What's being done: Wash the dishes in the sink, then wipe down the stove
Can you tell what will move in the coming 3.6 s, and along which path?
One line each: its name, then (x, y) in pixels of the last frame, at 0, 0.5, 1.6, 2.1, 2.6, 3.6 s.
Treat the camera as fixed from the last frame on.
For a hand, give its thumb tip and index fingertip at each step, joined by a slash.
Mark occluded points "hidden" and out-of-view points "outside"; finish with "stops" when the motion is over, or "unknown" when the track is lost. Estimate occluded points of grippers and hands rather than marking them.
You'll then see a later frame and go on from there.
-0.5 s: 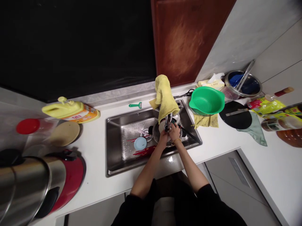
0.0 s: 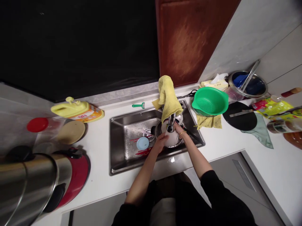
white bowl: (171, 137) (167, 130) (159, 136) (160, 128) (161, 133) (168, 136)
yellow-green sponge: hidden (178, 133) (167, 132) (168, 142) (168, 142) hidden
left hand: (170, 136)/(170, 133) (169, 130)/(168, 128) (155, 135)/(155, 134) (158, 127)/(158, 126) (158, 131)/(158, 130) (163, 130)/(164, 130)

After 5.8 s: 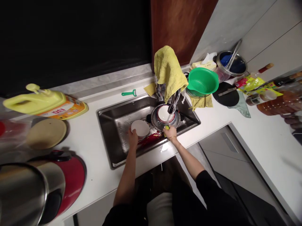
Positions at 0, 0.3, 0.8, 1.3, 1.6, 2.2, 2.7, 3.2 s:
white bowl: hidden (138, 131) (143, 131) (143, 132) (140, 136) (141, 137) (139, 137) (149, 133)
yellow-green sponge: (167, 128) (160, 135) (175, 141) (174, 114) (163, 116) (157, 122) (168, 149) (187, 114)
right hand: (163, 128)/(165, 128) (157, 139)/(158, 133) (181, 145)/(172, 141) (176, 110)/(172, 109) (162, 108)/(162, 111) (152, 128)/(156, 126) (168, 154)/(164, 147) (187, 114)/(184, 110)

